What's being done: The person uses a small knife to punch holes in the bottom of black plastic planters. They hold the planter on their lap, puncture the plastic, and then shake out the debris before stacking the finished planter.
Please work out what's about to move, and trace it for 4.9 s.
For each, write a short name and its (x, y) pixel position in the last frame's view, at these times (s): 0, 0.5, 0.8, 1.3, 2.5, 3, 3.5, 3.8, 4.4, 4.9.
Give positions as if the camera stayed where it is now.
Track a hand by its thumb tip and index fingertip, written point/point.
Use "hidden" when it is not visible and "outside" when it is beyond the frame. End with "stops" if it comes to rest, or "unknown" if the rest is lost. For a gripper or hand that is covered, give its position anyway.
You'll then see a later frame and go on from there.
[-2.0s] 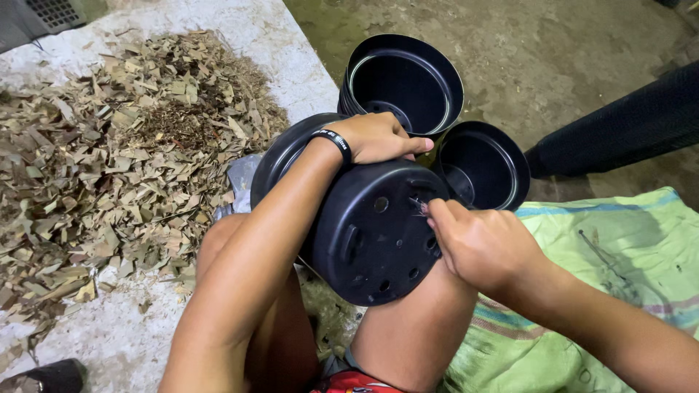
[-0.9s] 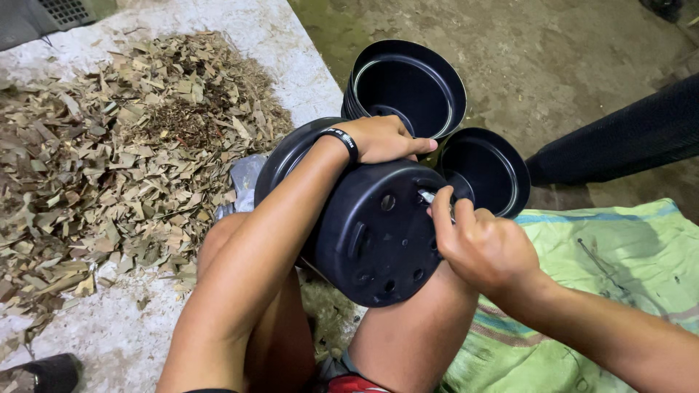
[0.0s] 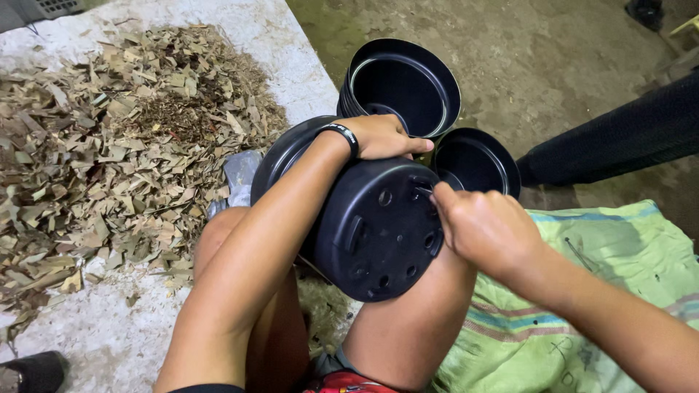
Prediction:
small knife: (427, 193) (429, 204) (432, 206) (404, 233) (375, 214) (375, 215) (383, 221) (378, 218) (376, 231) (371, 228)
left hand: (429, 146)/(402, 162) (427, 148)/(399, 162) (428, 144)/(399, 162) (421, 135)/(398, 158) (418, 133)/(396, 154) (421, 135)/(397, 151) (422, 136)/(397, 150) (422, 135)/(397, 153) (420, 141)/(396, 149) (422, 139)/(398, 145)
right hand: (436, 203)/(450, 206) (428, 196)/(432, 221) (436, 208)/(433, 229) (412, 246)/(411, 219) (382, 228)/(401, 217) (412, 228)/(398, 201) (377, 220)/(391, 229) (392, 235)/(400, 220) (376, 243)/(389, 241) (392, 243)/(400, 236)

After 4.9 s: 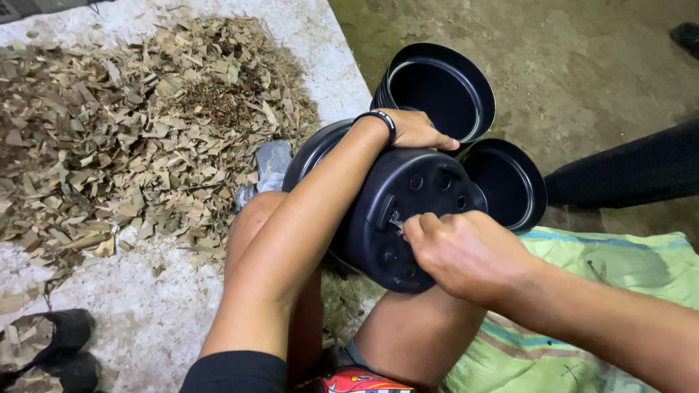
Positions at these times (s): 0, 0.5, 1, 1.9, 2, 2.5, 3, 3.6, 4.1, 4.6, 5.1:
small knife: (401, 227) (413, 221) (402, 221) (430, 227) (429, 225) (404, 223) (412, 226) (429, 278) (427, 281) (421, 271) (400, 252)
left hand: (460, 147)/(432, 151) (460, 150)/(430, 155) (460, 146)/(431, 153) (456, 142)/(427, 156) (456, 138)/(430, 156) (456, 139)/(430, 157) (455, 141)/(428, 160) (453, 137)/(427, 154) (454, 137)/(428, 153) (455, 138)/(429, 154) (450, 133)/(426, 153)
right hand: (421, 244)/(429, 239) (415, 220)/(417, 243) (402, 235)/(421, 234) (435, 244)/(435, 225) (436, 243)/(436, 222) (407, 241)/(410, 212) (418, 235)/(417, 237) (441, 300)/(447, 283) (431, 289)/(441, 278) (420, 276)/(425, 269) (428, 283)/(417, 249)

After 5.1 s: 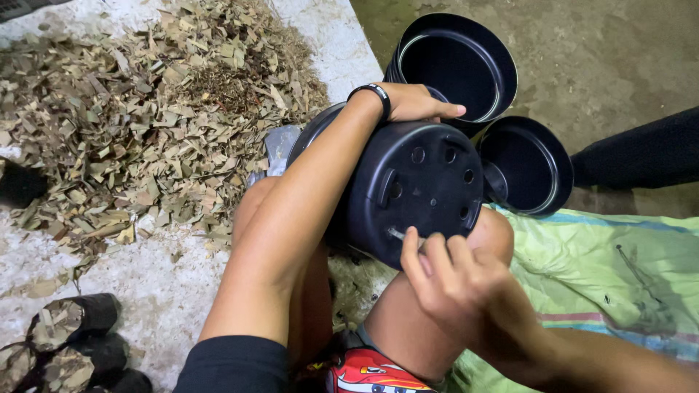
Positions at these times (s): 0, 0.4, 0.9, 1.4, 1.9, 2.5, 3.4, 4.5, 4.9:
small knife: (406, 239) (410, 238) (402, 235) (409, 244) (399, 245) (396, 243) (400, 243) (400, 246) (423, 253)
left hand: (463, 111)/(437, 133) (464, 120)/(434, 136) stops
right hand: (436, 271)/(424, 236) (424, 244)/(427, 245) (435, 256)/(435, 231) (417, 248)/(426, 250) (421, 262)/(431, 256) (427, 267)/(434, 251) (432, 259)/(430, 238) (406, 256)/(420, 262) (429, 268)/(438, 253)

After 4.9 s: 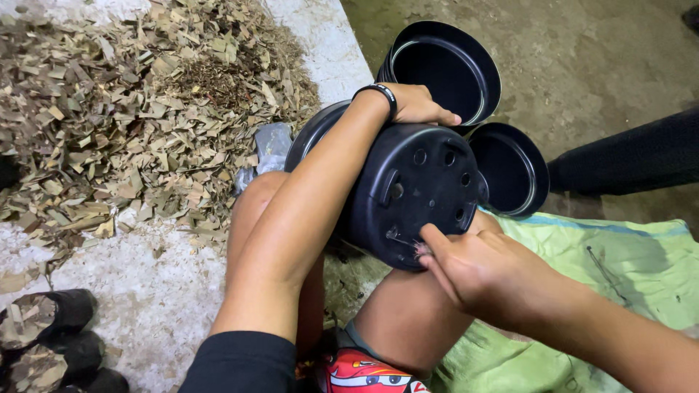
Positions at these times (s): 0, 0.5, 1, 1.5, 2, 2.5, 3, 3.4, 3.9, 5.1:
small knife: (418, 248) (416, 251) (402, 274) (414, 260) (401, 268) (416, 261) (406, 263) (409, 252) (406, 250) (399, 265)
left hand: (459, 123)/(432, 135) (460, 125)/(431, 135) (473, 130)/(443, 132) (467, 129)/(433, 140) (471, 131)/(443, 136) (467, 128)/(436, 137) (468, 131)/(437, 141) (463, 132)/(432, 145) (464, 134)/(432, 146) (471, 143)/(448, 145)
right hand: (424, 262)/(433, 248) (416, 255)/(430, 262) (402, 279)/(404, 297) (415, 268)/(423, 286) (403, 273)/(407, 292) (417, 269)/(416, 277) (402, 269)/(413, 295) (416, 268)/(425, 260) (413, 261)/(424, 258) (400, 273)/(398, 292)

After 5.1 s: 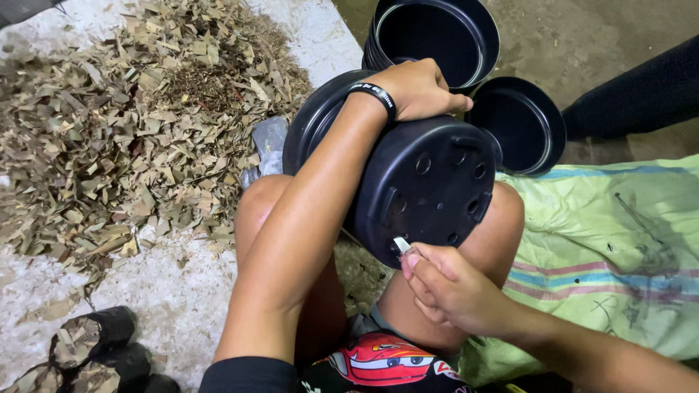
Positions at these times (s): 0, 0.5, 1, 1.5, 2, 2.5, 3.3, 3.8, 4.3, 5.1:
small knife: (406, 249) (404, 253) (426, 245) (407, 233) (417, 230) (424, 225) (446, 215) (450, 224) (447, 224) (430, 223)
left hand: (469, 105)/(444, 110) (466, 110)/(444, 110) (455, 93)/(432, 109) (452, 94)/(429, 108) (453, 95)/(429, 106) (450, 93)/(426, 108) (446, 87)/(421, 102) stops
right hand: (408, 257)/(410, 277) (407, 267)/(410, 266) (436, 262)/(448, 257) (451, 247)/(430, 212) (425, 238)/(433, 232) (455, 238)/(432, 212) (458, 230)/(466, 221) (459, 238)/(467, 235) (456, 235)/(457, 230) (441, 233)/(449, 231)

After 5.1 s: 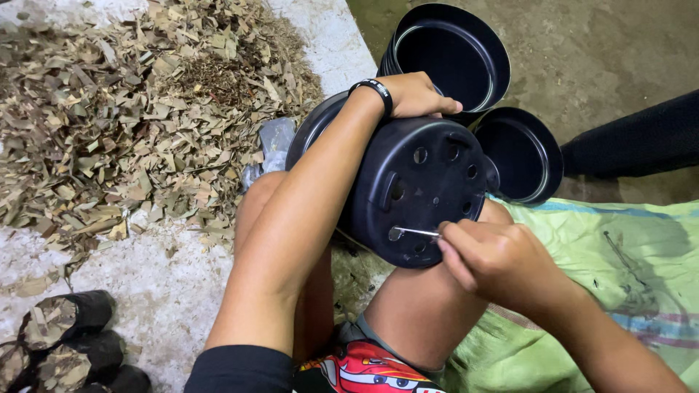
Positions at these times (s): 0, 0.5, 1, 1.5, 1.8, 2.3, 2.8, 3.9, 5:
black plastic planter: (386, 180) (386, 178) (388, 179) (384, 182) (386, 180) (385, 179) (401, 188) (434, 260) (413, 251)
small knife: (435, 235) (420, 233) (428, 237) (415, 243) (421, 241) (420, 237) (481, 149) (452, 144) (401, 150)
left hand: (459, 109)/(434, 121) (459, 111)/(433, 123) (460, 111)/(435, 124) (457, 118)/(432, 127) (457, 116)/(434, 125) (458, 113)/(438, 124) (477, 128)/(458, 135) unknown
right hand: (444, 245)/(453, 244) (453, 252)/(440, 228) (438, 251)/(446, 245) (428, 253)/(439, 250) (425, 258)/(434, 246) (429, 245)/(428, 242) (491, 135)/(483, 143) (432, 145)/(449, 153) (395, 155)/(403, 164)

